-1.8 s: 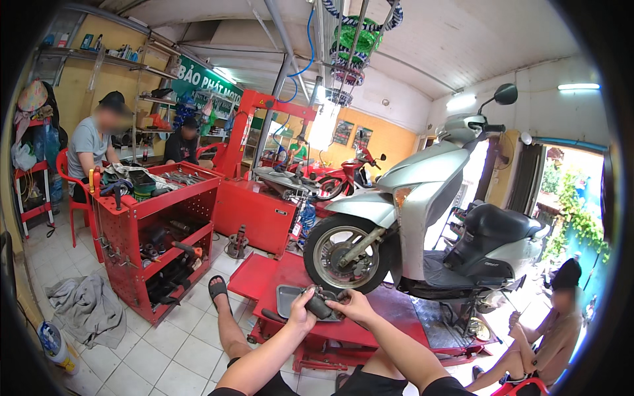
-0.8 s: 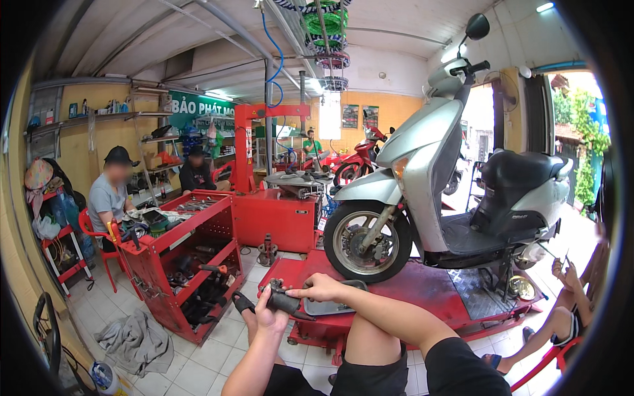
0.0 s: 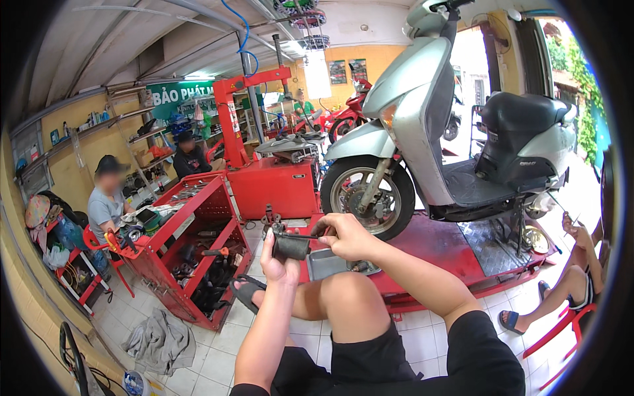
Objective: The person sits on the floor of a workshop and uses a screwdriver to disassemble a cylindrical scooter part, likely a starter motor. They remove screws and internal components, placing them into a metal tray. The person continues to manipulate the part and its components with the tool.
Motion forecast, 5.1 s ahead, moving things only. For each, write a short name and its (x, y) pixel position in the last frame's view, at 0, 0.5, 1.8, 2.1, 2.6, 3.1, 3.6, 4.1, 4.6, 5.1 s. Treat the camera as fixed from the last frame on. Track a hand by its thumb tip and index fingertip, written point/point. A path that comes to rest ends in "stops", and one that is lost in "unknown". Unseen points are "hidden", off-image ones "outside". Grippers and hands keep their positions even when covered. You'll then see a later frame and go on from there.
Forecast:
cylindrical metal starter motor: (288, 246) (318, 257) (327, 290) (327, 293) (329, 293) (327, 299) (323, 296) (325, 298) stops
black T-handle screwdriver: (315, 236) (343, 251) (345, 292) (348, 294) (349, 294) (351, 296) (350, 298) stops
left hand: (267, 233)/(276, 225) (300, 245)/(308, 241) (315, 278)/(323, 278) (317, 281)/(323, 280) (319, 282)/(325, 280) (326, 288)/(324, 285) (309, 282)/(320, 282) (313, 283)/(321, 283) stops
right hand: (323, 238)/(317, 232) (343, 255)/(342, 246) (343, 293)/(345, 290) (345, 294)/(347, 289) (348, 292)/(350, 285) (347, 295)/(349, 287) (353, 302)/(355, 299) stops

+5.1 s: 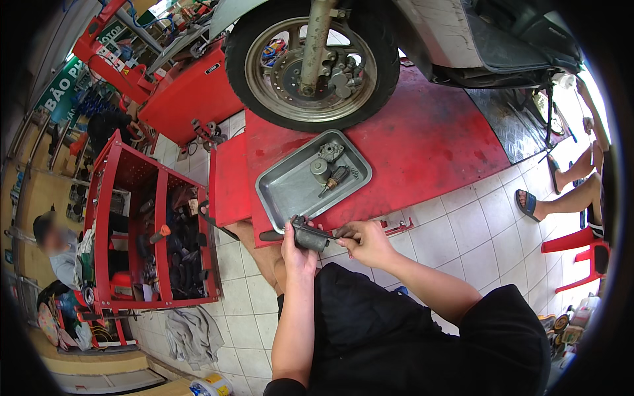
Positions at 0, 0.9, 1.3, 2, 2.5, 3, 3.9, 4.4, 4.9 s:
left hand: (285, 224)/(297, 217) (286, 226)/(298, 216) (284, 224)/(298, 215) (282, 231)/(301, 222) (285, 230)/(304, 221) (292, 231)/(309, 222) (285, 230)/(307, 221) (285, 235)/(304, 222) (297, 237)/(302, 227)
right hand: (341, 243)/(340, 235) (342, 244)/(342, 239) (339, 245)/(337, 236) (353, 255)/(341, 238) (353, 256)/(340, 236) (349, 257)/(337, 239) (352, 255)/(339, 240) (346, 250)/(338, 244) (341, 251)/(339, 236)

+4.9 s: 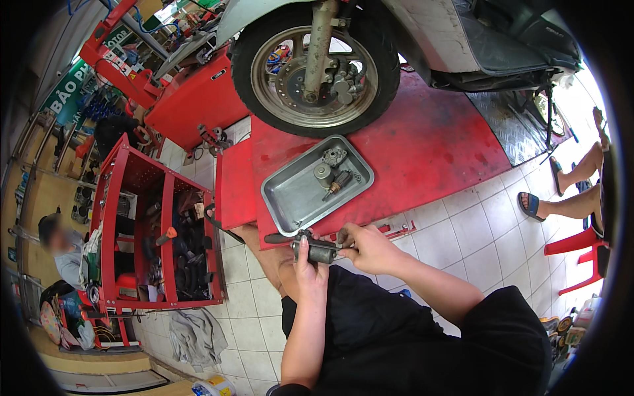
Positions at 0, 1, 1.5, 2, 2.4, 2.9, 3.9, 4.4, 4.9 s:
cylindrical metal starter motor: (317, 249) (293, 250) (293, 265) (292, 261) (303, 253) (303, 235) (304, 222) (301, 228) (301, 228)
black T-handle screwdriver: (344, 247) (354, 216) (291, 221) (295, 219) (296, 218) (325, 197) (302, 224) (296, 251) (302, 256)
left hand: (301, 240)/(305, 230) (261, 256)/(283, 235) (258, 266)/(286, 245) (259, 262)/(286, 242) (270, 253)/(296, 234) (270, 235)/(295, 216) (283, 226)/(298, 214) (283, 231)/(300, 221) (283, 233)/(300, 223)
right hand: (343, 253)/(342, 238) (361, 223)/(363, 215) (298, 223)/(297, 219) (306, 223)/(303, 217) (308, 220)/(305, 216) (324, 207)/(330, 203) (312, 230)/(312, 221) (310, 245)/(308, 236) (311, 243)/(309, 236)

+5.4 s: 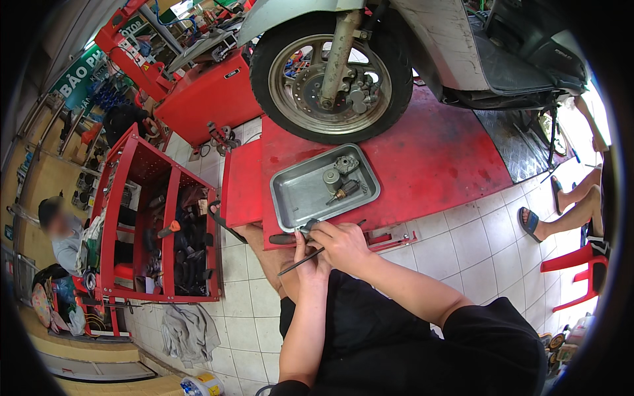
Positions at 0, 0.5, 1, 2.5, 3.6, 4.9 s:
black T-handle screwdriver: (315, 253) (317, 250) (318, 247) (343, 230) (346, 244) (348, 245)
left hand: (293, 234)/(310, 227) (292, 235)/(309, 227) (293, 230)/(307, 224) (288, 233)/(304, 224) stops
right hand: (316, 245)/(314, 235) (319, 244)/(321, 236) (323, 241)/(323, 233) (346, 237)/(346, 225) (352, 249)/(354, 240) (352, 250)/(355, 237)

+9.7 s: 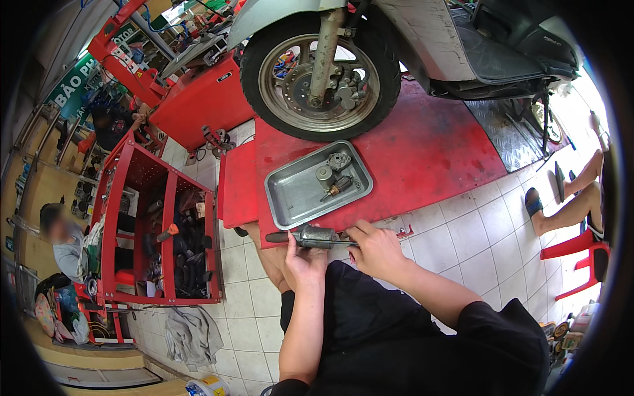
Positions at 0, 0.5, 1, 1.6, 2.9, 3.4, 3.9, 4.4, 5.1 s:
left hand: (286, 235)/(298, 225) (287, 235)/(301, 226) (287, 235)/(301, 226) (288, 234)/(302, 226) (292, 244)/(306, 232) (289, 244)/(306, 230) (289, 245)/(307, 231) (291, 248)/(307, 233) (282, 248)/(295, 234)
right hand: (353, 247)/(351, 235) (350, 247)/(352, 236) (349, 247)/(351, 234) (354, 249)/(352, 241) (352, 256)/(358, 254) (350, 258)/(354, 257) (354, 259)/(355, 253) (349, 261)/(354, 261) (348, 265)/(357, 256)

